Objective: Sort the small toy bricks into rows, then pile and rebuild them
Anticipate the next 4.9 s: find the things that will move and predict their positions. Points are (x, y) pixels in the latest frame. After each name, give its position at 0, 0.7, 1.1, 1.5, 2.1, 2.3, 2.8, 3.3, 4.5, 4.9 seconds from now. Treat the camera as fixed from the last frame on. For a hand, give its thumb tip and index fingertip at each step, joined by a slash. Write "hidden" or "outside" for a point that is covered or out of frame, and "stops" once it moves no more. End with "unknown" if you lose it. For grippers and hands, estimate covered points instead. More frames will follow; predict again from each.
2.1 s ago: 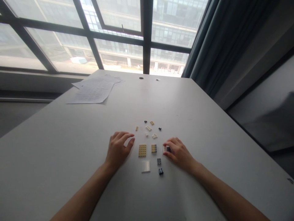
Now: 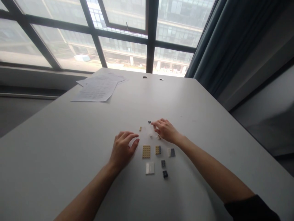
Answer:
narrow white studded plate: (155, 128) (169, 150) (166, 152) stops
small tan studded plate: (156, 123) (156, 123) (156, 123) (156, 123) (156, 123) (155, 123) (155, 130) (154, 149) (183, 156) (181, 159)
left hand: (138, 139)/(138, 137) (138, 139)/(139, 137) (138, 139)/(139, 138) (138, 139)/(139, 137) (138, 139)/(139, 138) (138, 139)/(139, 138) (144, 143)/(146, 137) (152, 151)/(153, 149) (137, 134)/(137, 126) (140, 128)/(141, 126)
right hand: (157, 130)/(151, 125) (171, 154)/(169, 145) (169, 157)/(163, 149) (169, 156)/(164, 147) (163, 129)/(158, 122) (157, 125)/(152, 122) (157, 130)/(155, 128) (157, 146)/(156, 146) (185, 159)/(181, 153) (183, 162)/(179, 155)

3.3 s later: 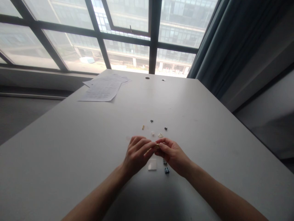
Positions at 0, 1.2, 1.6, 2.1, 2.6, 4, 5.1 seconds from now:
small tan studded plate: (156, 145) (185, 154) (182, 156) (162, 186) (161, 184) (162, 180) (160, 180)
narrow tan brick: (143, 127) (143, 127) (143, 126) (154, 182) (157, 184) (159, 180) (157, 180)
left hand: (154, 148)/(155, 146) (139, 133)/(139, 125) (142, 127)/(143, 125) (152, 185)/(155, 181) (155, 185)/(157, 182) (160, 182)/(160, 179) (156, 134)/(156, 131)
right hand: (159, 143)/(158, 143) (186, 157)/(182, 151) (184, 160)/(181, 153) (165, 190)/(164, 195) (165, 187)/(162, 190) (168, 183)/(165, 183) (172, 176)/(169, 176)

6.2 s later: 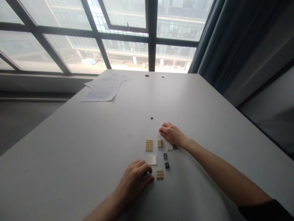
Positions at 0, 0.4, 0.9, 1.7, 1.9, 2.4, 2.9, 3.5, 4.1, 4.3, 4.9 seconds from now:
curved white brick piece: (160, 132) (161, 129) (164, 133) (141, 164) stops
tiny black piece: (152, 118) (152, 118) (152, 118) (152, 118) (152, 118) (152, 118) (152, 118) (153, 119) (158, 125) (161, 127) (175, 156)
tiny black piece: (166, 125) (166, 125) (166, 125) (166, 125) (166, 125) (166, 125) (166, 125) (167, 126) (167, 126) (167, 127) (180, 156)
left hand: (150, 177)/(150, 176) (150, 177)/(151, 176) (151, 177)/(152, 177) (141, 167)/(139, 171) (141, 167)/(139, 172) (139, 163)/(139, 167) (149, 124)/(148, 121) (155, 119)/(155, 119) (158, 127)/(160, 126) (160, 129)/(163, 129) (174, 158)/(176, 159)
right hand: (161, 133)/(160, 134) (161, 126)/(161, 129) (165, 131)/(163, 133) (142, 163)/(143, 166) (141, 167)/(143, 168) (169, 127)/(165, 123) (168, 125)/(165, 126) (170, 127)/(167, 124) (168, 128)/(165, 126) (168, 127)/(165, 126) (181, 158)/(178, 155)

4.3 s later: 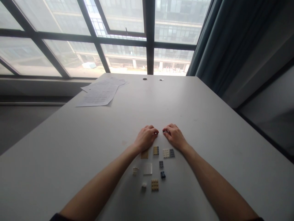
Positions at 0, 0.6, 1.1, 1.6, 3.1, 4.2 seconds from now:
large tan studded plate: (145, 154) (145, 154) (145, 154) (145, 154) (176, 137) (185, 138)
tiny black piece: (157, 133) (172, 164) stops
tiny black piece: (164, 132) (177, 164) (173, 165) stops
left hand: (156, 135)/(160, 135) (171, 166)/(173, 167) (139, 152)/(138, 152) (144, 157)/(147, 147) (178, 141)/(179, 134) (134, 138)/(132, 136)
right hand: (165, 133)/(162, 131) (178, 166)/(175, 163) (175, 167)/(172, 164) (178, 161)/(175, 157) (203, 142)/(201, 140) (184, 149)/(183, 144)

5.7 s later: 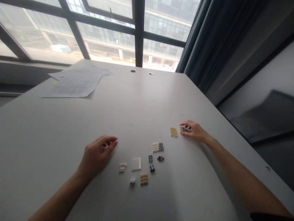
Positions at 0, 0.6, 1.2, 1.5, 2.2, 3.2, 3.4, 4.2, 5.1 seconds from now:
white and gray studded plate: (159, 147) (159, 147) (159, 147) (159, 147) (168, 148) (193, 143) stops
smooth white square tile: (136, 164) (136, 164) (136, 164) (136, 164) (136, 164) (136, 164) (137, 164) hidden (183, 144)
narrow white studded plate: (154, 148) (154, 148) (154, 148) (155, 148) (164, 148) (189, 143) stops
left hand: (116, 143)/(115, 141) (117, 144)/(116, 142) (117, 144)/(116, 143) (117, 144)/(117, 143) (118, 145)/(117, 144) (121, 149)/(122, 145) (136, 166)/(137, 158) (170, 151)/(169, 149) (185, 144)/(181, 140)
right hand: (183, 133)/(180, 126) (176, 136)/(174, 128) (163, 151)/(158, 140) (158, 153)/(153, 143) (165, 151)/(162, 145) (192, 146)/(189, 139) (194, 146)/(191, 139) (198, 145)/(196, 140) (199, 143)/(197, 139)

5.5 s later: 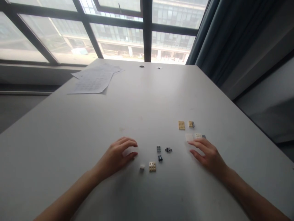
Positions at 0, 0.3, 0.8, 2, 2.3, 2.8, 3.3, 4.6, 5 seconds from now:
small gray studded brick: (158, 149) (158, 149) (158, 149) (158, 149) (158, 148) (164, 144) (206, 127) stops
dark blue brick: (160, 158) (160, 158) (160, 158) (160, 158) (160, 158) (160, 158) (160, 158) (165, 159) (214, 146)
tiny black piece: (167, 150) (167, 150) (191, 154) (211, 138) stops
tiny black piece: (170, 150) (170, 150) (193, 154) (213, 139) stops
left hand: (136, 151)/(137, 148) (133, 154)/(134, 149) (132, 154)/(133, 149) (133, 153)/(133, 150) (133, 154)/(134, 151) (133, 154)/(134, 152) (133, 154)/(134, 151) (148, 153)/(152, 151) (189, 162)/(188, 160)
right hand: (193, 149)/(189, 143) (171, 154)/(168, 147) (194, 155)/(190, 154) (182, 146)/(179, 140) (159, 152)/(156, 145) (165, 148)/(162, 145) (206, 129)/(205, 127) (168, 159)/(164, 162) (215, 148)/(212, 147)

